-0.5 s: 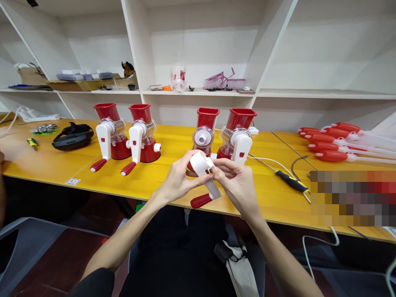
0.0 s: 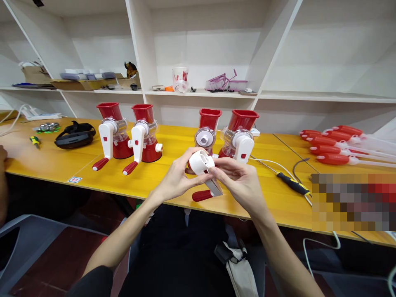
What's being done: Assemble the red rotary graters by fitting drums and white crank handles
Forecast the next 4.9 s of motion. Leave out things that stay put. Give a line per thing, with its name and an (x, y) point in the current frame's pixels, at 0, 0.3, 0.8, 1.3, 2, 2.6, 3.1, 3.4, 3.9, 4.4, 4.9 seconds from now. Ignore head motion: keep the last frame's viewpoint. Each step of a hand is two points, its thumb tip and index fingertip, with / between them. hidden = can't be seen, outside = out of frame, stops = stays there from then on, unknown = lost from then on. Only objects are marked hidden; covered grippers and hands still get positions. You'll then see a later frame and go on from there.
left hand: (215, 179)/(207, 157) (211, 181)/(210, 151) (210, 178)/(208, 149) (211, 184)/(211, 152) (215, 184)/(210, 156) (218, 183)/(211, 155) (218, 183)/(212, 155) (218, 184)/(212, 156) (219, 183)/(210, 157) (218, 181)/(209, 156) (213, 175)/(206, 151)
right hand: (209, 170)/(207, 163) (207, 177)/(197, 172) (205, 175)/(200, 171) (209, 175)/(207, 186) (212, 178)/(208, 165) (215, 176)/(212, 169) (213, 177)/(212, 167) (214, 178)/(214, 171) (215, 176)/(214, 170) (214, 174)/(214, 169) (211, 171)/(210, 161)

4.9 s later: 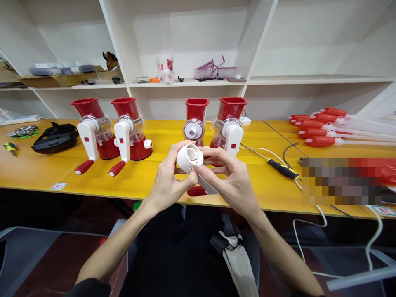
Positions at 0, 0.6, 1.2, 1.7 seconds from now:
white crank handle with red grip: (198, 170) (191, 168) (189, 159) (175, 152)
left hand: (200, 171)/(192, 146) (197, 175)/(188, 146) (191, 167)/(185, 141) (189, 160)/(189, 147)
right hand: (197, 167)/(197, 156) (189, 172)/(193, 183) (194, 170)/(196, 172) (193, 173)/(198, 173)

